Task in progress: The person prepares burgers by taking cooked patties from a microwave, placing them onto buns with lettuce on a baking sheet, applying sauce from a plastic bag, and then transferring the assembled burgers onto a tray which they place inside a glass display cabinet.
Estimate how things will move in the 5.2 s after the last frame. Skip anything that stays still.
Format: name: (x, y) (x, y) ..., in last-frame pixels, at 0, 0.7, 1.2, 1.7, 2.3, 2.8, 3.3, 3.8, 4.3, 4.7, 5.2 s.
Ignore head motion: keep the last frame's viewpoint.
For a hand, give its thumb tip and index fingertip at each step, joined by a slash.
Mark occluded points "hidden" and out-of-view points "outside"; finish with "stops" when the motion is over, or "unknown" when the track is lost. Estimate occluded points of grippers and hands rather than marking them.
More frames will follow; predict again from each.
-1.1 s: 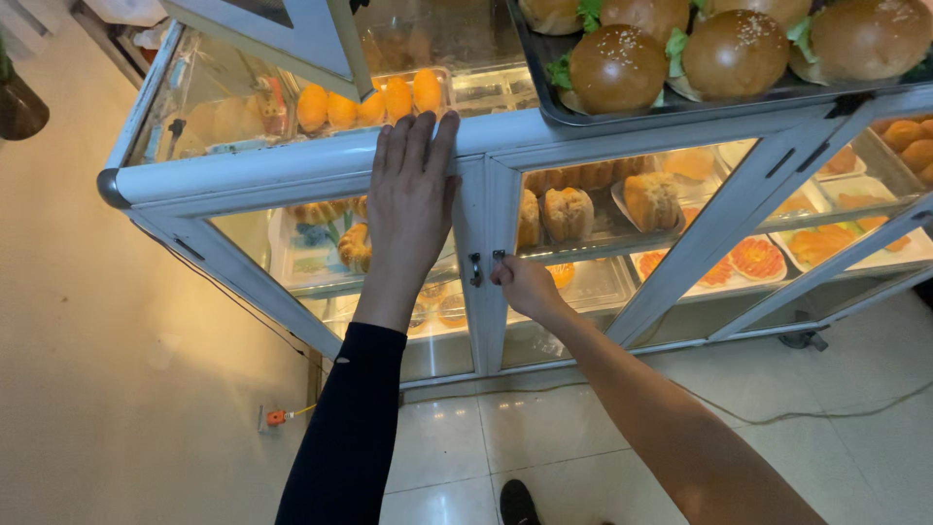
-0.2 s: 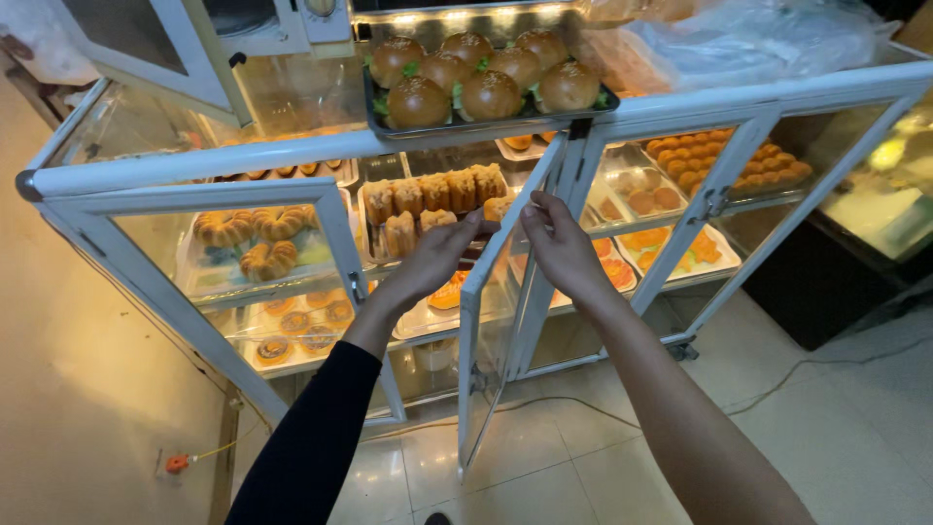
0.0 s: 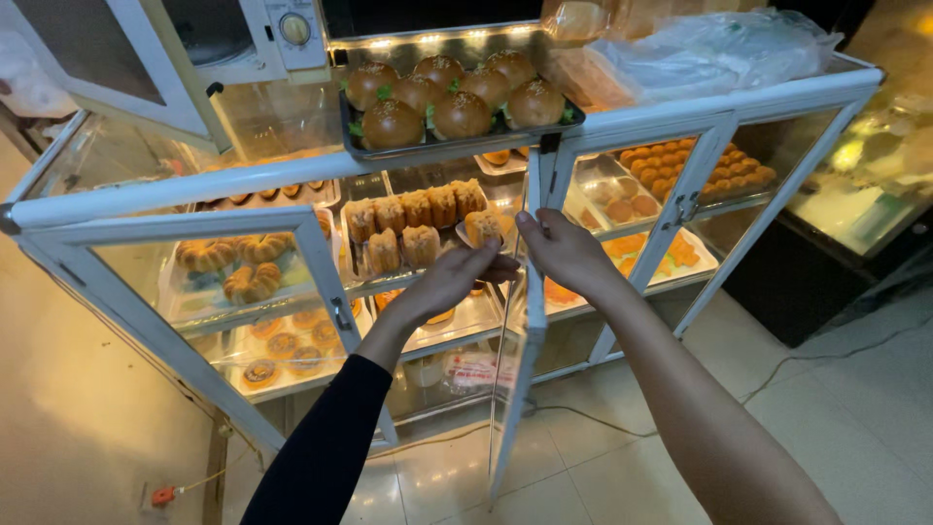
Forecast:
dark metal tray of burgers: (455, 99) (455, 99) (451, 111) (489, 169) (470, 403) (434, 437) (406, 411) (396, 409) (394, 326) (413, 297) (423, 290)
white-framed glass cabinet door: (518, 335) (539, 320) stops
white-framed glass cabinet door: (226, 335) (226, 335) (229, 334) (245, 336) (183, 395) (130, 449) stops
left hand: (495, 242)/(512, 263) (467, 224)/(469, 213) (394, 273)/(392, 271) (373, 312)/(370, 316) (289, 420)/(332, 408) (317, 496)/(353, 497) (316, 418)/(344, 416) (316, 373)/(325, 367) (325, 285)/(327, 278) (349, 242)/(350, 238) (335, 237)/(349, 238)
right hand: (517, 215)/(534, 214) (509, 169)/(520, 178) (513, 144)/(497, 145) (562, 210)/(542, 211) (550, 414)/(528, 401) (493, 467)/(478, 464) (462, 381)/(451, 376) (428, 328)/(416, 326) (437, 292)/(432, 284) (468, 261)/(467, 252) (482, 253)/(478, 250)

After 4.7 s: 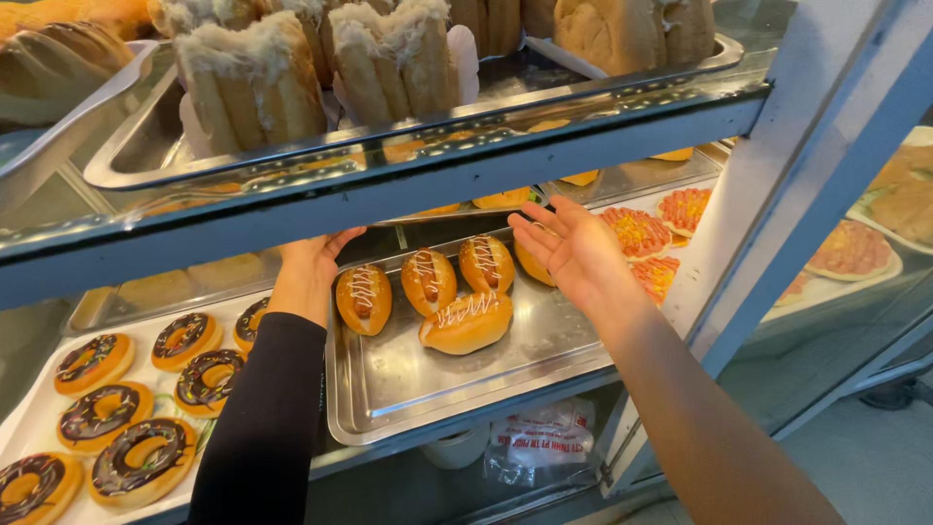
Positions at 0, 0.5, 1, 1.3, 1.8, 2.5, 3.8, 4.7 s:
dark metal tray of burgers: (459, 204) (489, 204) (459, 207) (459, 207) (459, 207) (459, 207) hidden hidden
white-framed glass cabinet door: (831, 292) (831, 292) (831, 292) (831, 292) (831, 292) (831, 292) outside outside
left hand: (332, 193)/(334, 189) (313, 196)/(340, 201) (312, 194)/(328, 208) (362, 214)/(348, 202) (627, 415)/(637, 331) outside/(882, 418) outside unknown
right hand: (564, 206)/(553, 198) (587, 191)/(577, 189) (576, 210)/(562, 209) (555, 238)/(536, 240) (651, 251)/(573, 267) outside/(777, 355) outside unknown

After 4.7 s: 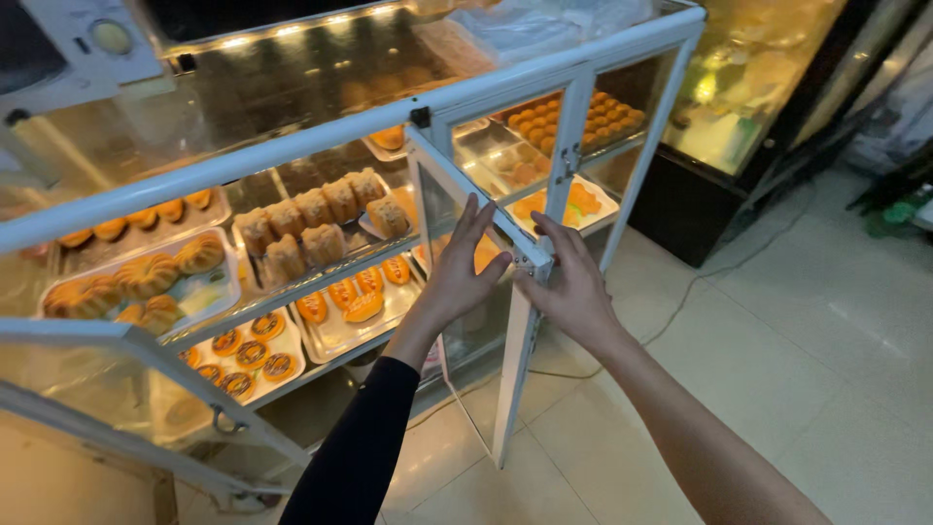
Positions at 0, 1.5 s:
white-framed glass cabinet door: (474, 299) (327, 300)
white-framed glass cabinet door: (153, 416) (56, 410)
left hand: (508, 259)/(490, 203) (150, 245)/(126, 219)
right hand: (521, 277)/(537, 215) (215, 276)/(196, 223)

